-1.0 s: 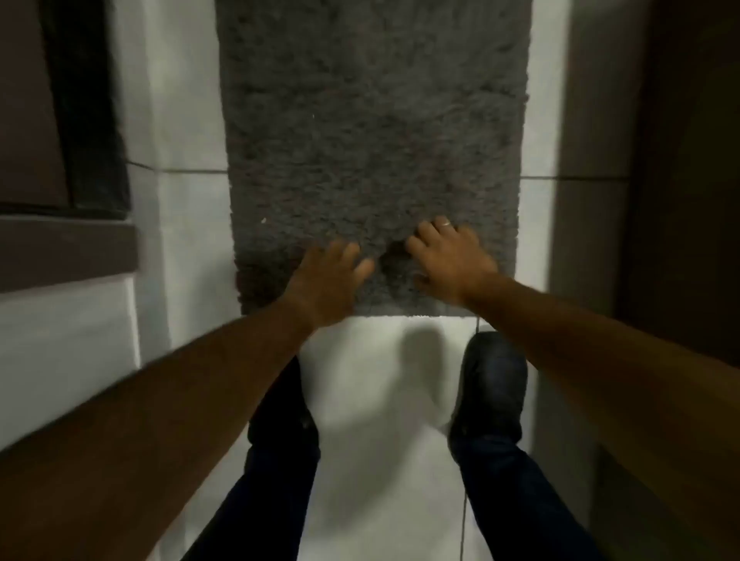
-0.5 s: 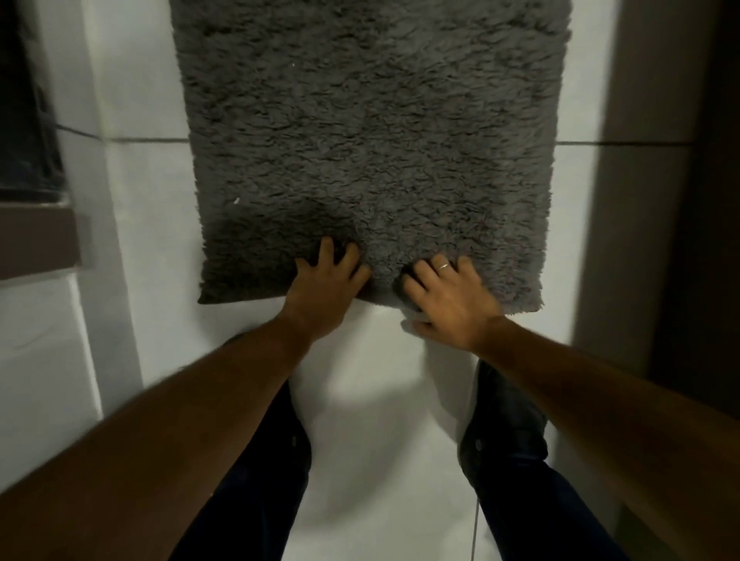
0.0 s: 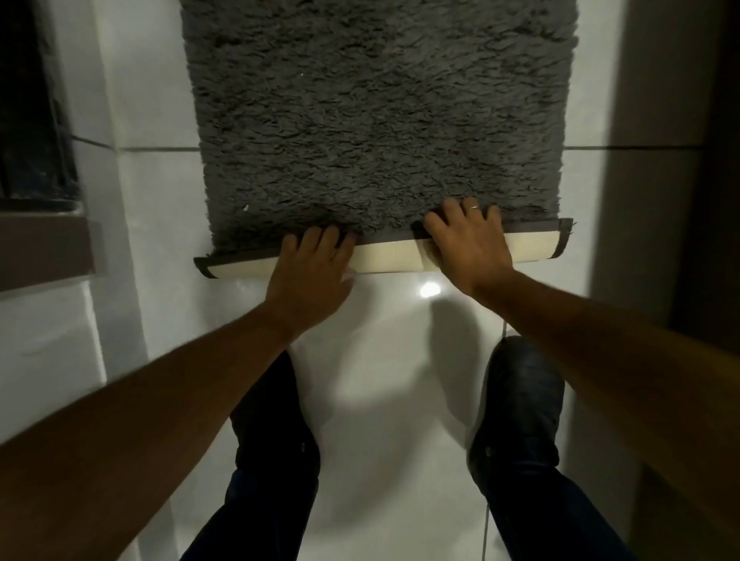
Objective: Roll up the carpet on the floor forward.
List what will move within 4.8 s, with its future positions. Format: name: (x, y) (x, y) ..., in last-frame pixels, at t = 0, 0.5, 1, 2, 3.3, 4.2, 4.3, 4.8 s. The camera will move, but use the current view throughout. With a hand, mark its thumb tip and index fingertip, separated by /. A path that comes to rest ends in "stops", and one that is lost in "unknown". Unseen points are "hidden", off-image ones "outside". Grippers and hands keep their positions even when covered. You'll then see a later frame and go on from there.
gray shaggy rug with cream backing: (382, 133) (382, 126) (379, 105) (378, 91) (378, 104) (382, 211) (380, 219) (377, 179)
left hand: (344, 273)/(340, 239) (337, 258)/(337, 226) (345, 241)/(341, 216) (329, 245)/(334, 197) (335, 234)/(343, 190) (347, 296)/(352, 239) (345, 302)/(349, 237) (368, 241)/(350, 131)
right hand: (437, 243)/(434, 219) (435, 243)/(437, 218) (435, 226)/(433, 217) (450, 248)/(450, 212) (425, 271)/(459, 175) (443, 295)/(442, 214) (430, 299)/(442, 220) (383, 180)/(399, 107)

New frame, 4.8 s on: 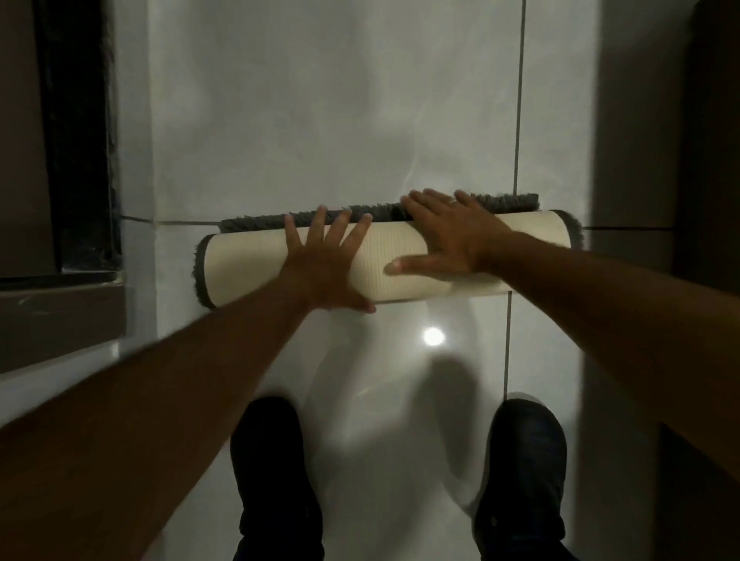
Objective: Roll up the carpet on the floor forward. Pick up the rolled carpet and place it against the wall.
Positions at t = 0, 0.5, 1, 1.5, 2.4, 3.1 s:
gray shaggy rug with cream backing: (385, 254) (383, 256) (380, 196) hidden hidden hidden
left hand: (377, 311)/(363, 214) (368, 308)/(364, 215) (337, 194)/(341, 221) unknown
right hand: (391, 262)/(405, 195) (385, 286)/(380, 219) (401, 234)/(418, 176) unknown

